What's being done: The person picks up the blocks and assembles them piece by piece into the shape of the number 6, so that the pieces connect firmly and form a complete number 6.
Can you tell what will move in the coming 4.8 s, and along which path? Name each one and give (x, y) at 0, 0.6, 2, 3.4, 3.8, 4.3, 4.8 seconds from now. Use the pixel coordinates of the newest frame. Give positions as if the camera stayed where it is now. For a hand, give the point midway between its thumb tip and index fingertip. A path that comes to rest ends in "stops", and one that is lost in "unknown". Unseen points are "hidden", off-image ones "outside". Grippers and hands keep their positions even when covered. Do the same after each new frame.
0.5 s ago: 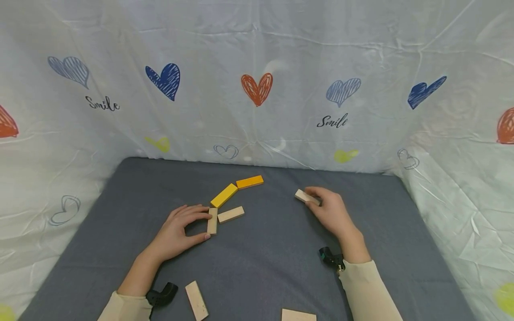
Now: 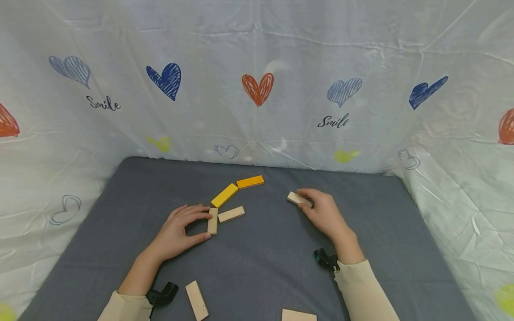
plain wooden block: (299, 200) (291, 202) (276, 206) (263, 211) (261, 211) stops
right hand: (296, 198) (288, 201) (272, 205) (259, 209) (256, 210) (253, 211) (252, 213)

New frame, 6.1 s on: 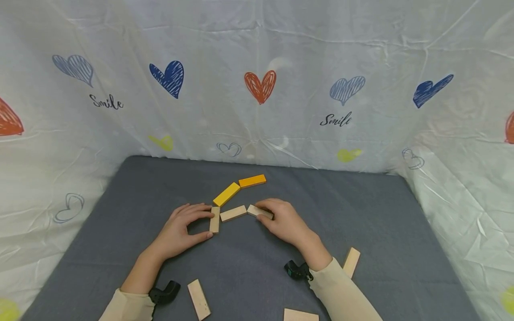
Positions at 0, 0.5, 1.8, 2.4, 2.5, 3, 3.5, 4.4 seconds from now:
right hand: (254, 211) (257, 210) (287, 217) (315, 233) (320, 236) (339, 250) (344, 261) (347, 264)

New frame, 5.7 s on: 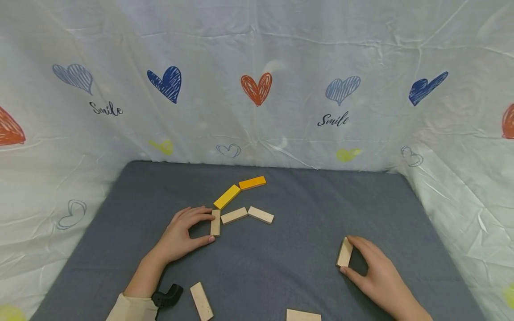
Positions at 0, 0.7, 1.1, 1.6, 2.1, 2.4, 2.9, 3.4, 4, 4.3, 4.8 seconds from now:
plain wooden block: (345, 252) (337, 244) (329, 239) (320, 235) (310, 232) (303, 230) (291, 227) (283, 228) (278, 230) (276, 232) (274, 233)
right hand: (342, 255) (335, 247) (327, 241) (318, 237) (307, 234) (301, 231) (288, 228) (281, 230) (275, 232) (274, 233) (271, 234)

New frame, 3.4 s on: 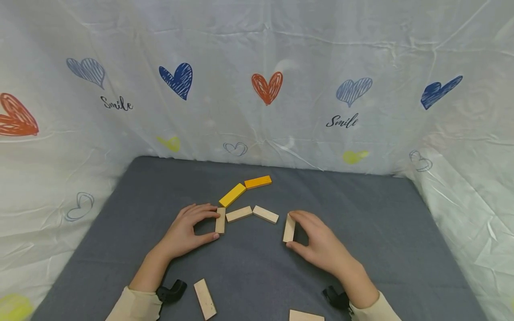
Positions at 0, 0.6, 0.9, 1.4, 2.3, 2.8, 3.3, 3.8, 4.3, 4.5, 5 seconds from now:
plain wooden block: (289, 228) (284, 230) (282, 232) (280, 233) stops
right hand: (286, 230) (280, 232) (279, 233) (276, 234) (275, 235) (274, 236) (273, 237) (277, 235) (288, 243) (293, 246) (300, 255)

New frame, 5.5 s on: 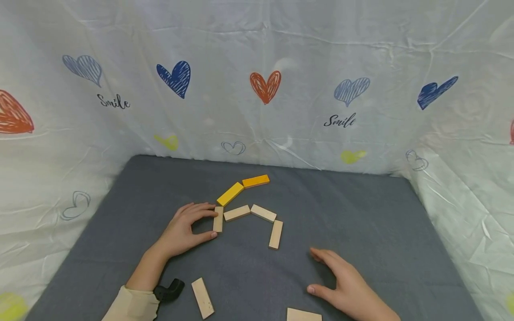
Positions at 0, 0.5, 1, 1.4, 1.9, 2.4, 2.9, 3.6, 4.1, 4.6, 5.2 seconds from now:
plain wooden block: (304, 316) (304, 316) (304, 316) (304, 316) (304, 316) (304, 316) (304, 316) (304, 315) (304, 313) (301, 297) (293, 289)
right hand: (305, 267) (309, 283) (309, 296) (309, 303) (308, 308) (305, 314) (304, 315) (303, 317) (306, 316) (302, 298) (294, 290)

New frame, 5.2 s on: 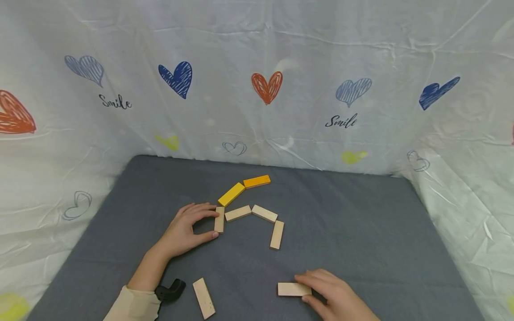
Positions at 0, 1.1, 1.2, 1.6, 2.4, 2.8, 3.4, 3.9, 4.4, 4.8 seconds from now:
plain wooden block: (295, 290) (274, 273) (273, 271) (266, 265) (261, 257) (258, 255) stops
right hand: (295, 290) (275, 275) (274, 273) (268, 268) (261, 260) (259, 257) (257, 257) (256, 256) (256, 256) (251, 255)

